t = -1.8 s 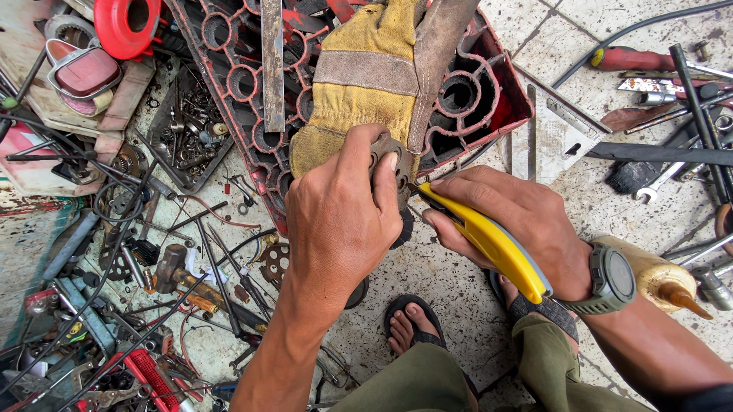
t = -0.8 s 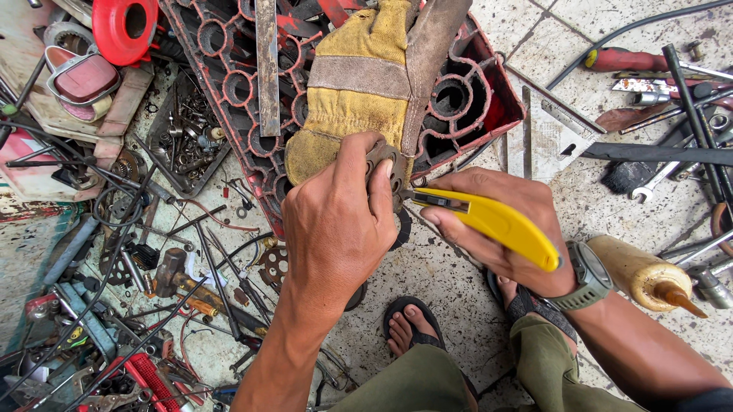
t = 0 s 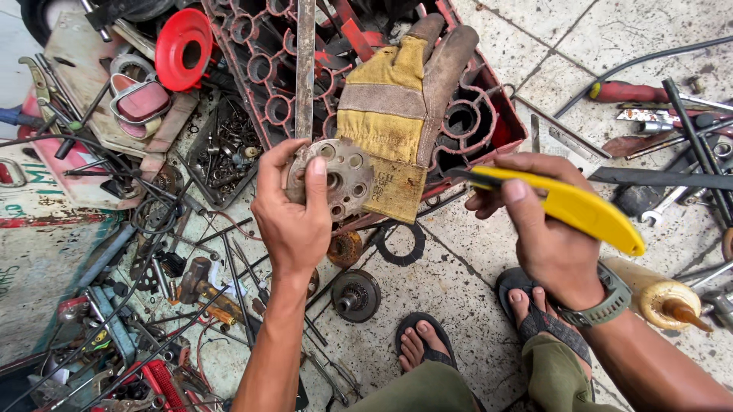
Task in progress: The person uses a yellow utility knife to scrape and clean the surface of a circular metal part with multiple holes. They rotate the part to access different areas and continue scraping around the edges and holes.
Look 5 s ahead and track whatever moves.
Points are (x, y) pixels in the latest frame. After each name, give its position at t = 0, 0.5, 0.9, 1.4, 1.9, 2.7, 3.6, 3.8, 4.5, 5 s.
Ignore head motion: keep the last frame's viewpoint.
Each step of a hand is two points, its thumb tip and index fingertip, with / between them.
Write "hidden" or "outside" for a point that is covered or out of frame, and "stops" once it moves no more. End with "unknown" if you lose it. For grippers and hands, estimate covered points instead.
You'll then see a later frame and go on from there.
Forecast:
yellow utility knife: (561, 203) (522, 219) (538, 217) (549, 213) (514, 227) (477, 240) (456, 255) (467, 248) (462, 229) (467, 230)
round metal plate with holes: (333, 180) (338, 185) (324, 193) (342, 165) (379, 181) (397, 189) stops
left hand: (319, 167)/(304, 150) (325, 173)/(309, 158) (318, 208)/(290, 208) (309, 172)/(291, 165) (357, 185)/(347, 162) (380, 197)/(373, 181) (376, 202)/(370, 188) stops
right hand: (509, 189)/(502, 168) (471, 208)/(475, 179) (491, 204)/(491, 179) (504, 200)/(503, 174) (458, 217)/(463, 194) (428, 230)/(429, 204) (412, 243)/(434, 228) (423, 223)/(433, 212) (415, 216)/(417, 201) (418, 217)/(417, 202)

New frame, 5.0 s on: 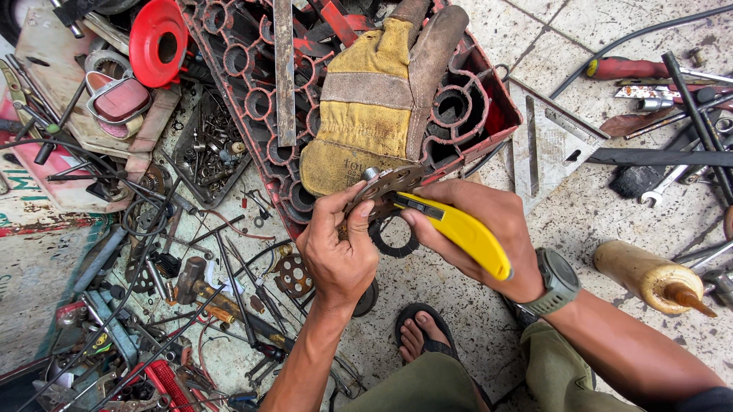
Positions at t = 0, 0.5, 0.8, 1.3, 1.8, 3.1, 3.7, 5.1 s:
yellow utility knife: (460, 230) (468, 238) (484, 241) (457, 208) (455, 212) (462, 211) (472, 209) (458, 227)
round metal plate with holes: (384, 192) (376, 184) (373, 197) (368, 161) (371, 164) (373, 167) (376, 169) (367, 168)
left hand: (367, 203)/(362, 191) (348, 211)/(336, 205) (345, 223)/(328, 211) (347, 191)/(332, 172) (350, 194)/(339, 192) (354, 198)/(340, 196) (355, 198)/(344, 196) (346, 196)/(333, 201)
right hand: (409, 218)/(408, 202) (404, 218)/(416, 198) (410, 233)/(426, 208) (396, 204)/(408, 173) (396, 212)/(409, 183) (401, 208)/(408, 181) (410, 205)/(414, 178) (409, 211)/(412, 199)

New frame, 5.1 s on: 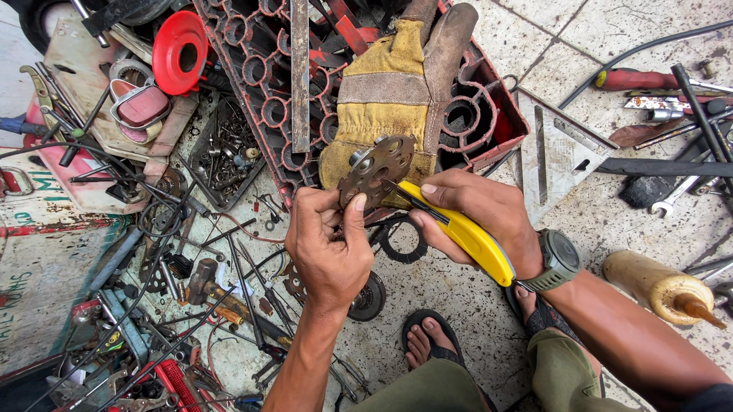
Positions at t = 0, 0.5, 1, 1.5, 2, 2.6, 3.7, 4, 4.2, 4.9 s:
yellow utility knife: (464, 232) (457, 232) (455, 232) (453, 217) (455, 210) (443, 229) (560, 202) (572, 199) (541, 222) (442, 224)
round metal plate with holes: (377, 174) (373, 172) (373, 173) (376, 164) (370, 174) (369, 178) (363, 184) (352, 171) (348, 167) (369, 167)
left hand: (356, 201)/(344, 206) (355, 201)/(341, 205) (355, 204)/(341, 204) (361, 196)/(346, 163) (354, 203)/(342, 188) (355, 207)/(344, 194) (331, 216)/(334, 211) (317, 204)/(324, 199) (340, 199)/(324, 209) (358, 199)/(351, 199)
right hand: (417, 216)/(419, 204) (411, 218)/(414, 204) (412, 218)/(415, 205) (404, 211)/(411, 178) (401, 211)/(409, 183) (390, 223)/(400, 196) (496, 179)/(500, 175) (507, 172)/(515, 166) (477, 202)/(490, 181) (400, 222)/(401, 190)

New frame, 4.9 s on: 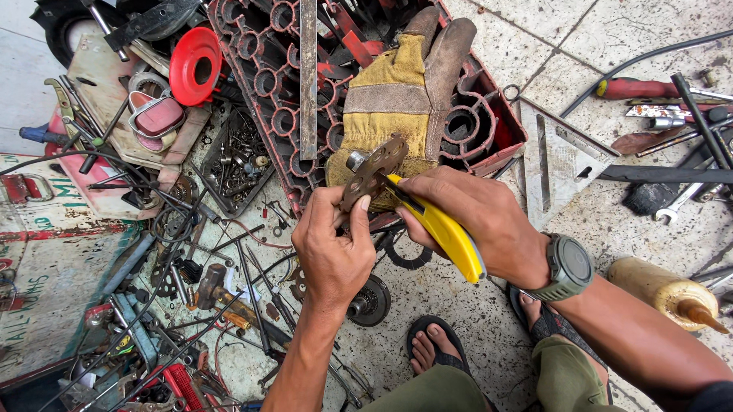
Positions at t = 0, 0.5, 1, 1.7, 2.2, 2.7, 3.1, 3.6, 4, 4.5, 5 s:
yellow utility knife: (442, 227) (470, 215) (540, 206) (526, 248) (469, 227) (446, 221) (450, 214) (449, 219) (454, 212) (465, 195) (460, 202)
round metal plate with holes: (373, 173) (373, 173) (371, 188) (378, 201) (380, 190) (383, 185) (383, 184) (384, 182) (379, 176) (386, 160) (392, 155)
left hand: (363, 204)/(356, 204) (363, 206)/(354, 206) (367, 222)/(352, 218) (364, 233)/(360, 209) (361, 210)/(350, 171) (368, 205)/(353, 174) (367, 204)/(354, 171) (368, 201)/(360, 170) (358, 185)/(339, 152) (377, 182)/(347, 140) (381, 182)/(363, 141)
right hand: (402, 225)/(403, 193) (417, 219)/(420, 190) (484, 193)/(495, 170) (468, 240)/(478, 209) (419, 229)/(423, 202) (405, 224)/(412, 191) (408, 221)/(414, 186) (407, 218)/(417, 187) (412, 214)/(419, 182) (419, 202)/(428, 173) (416, 201)/(428, 169)

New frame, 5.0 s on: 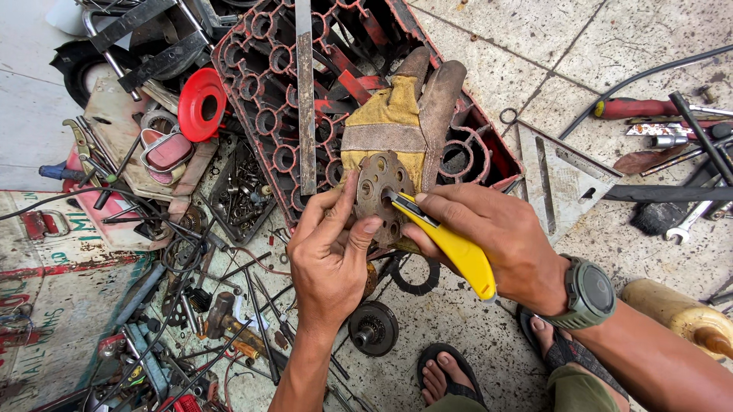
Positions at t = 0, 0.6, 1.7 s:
round metal plate with holes: (384, 197) (387, 195) (398, 190)
left hand: (374, 224)/(354, 184) (373, 226)/(362, 176) (378, 222)/(383, 173)
right hand: (409, 243)/(419, 212) (414, 240)/(424, 210) (446, 252)/(434, 216)

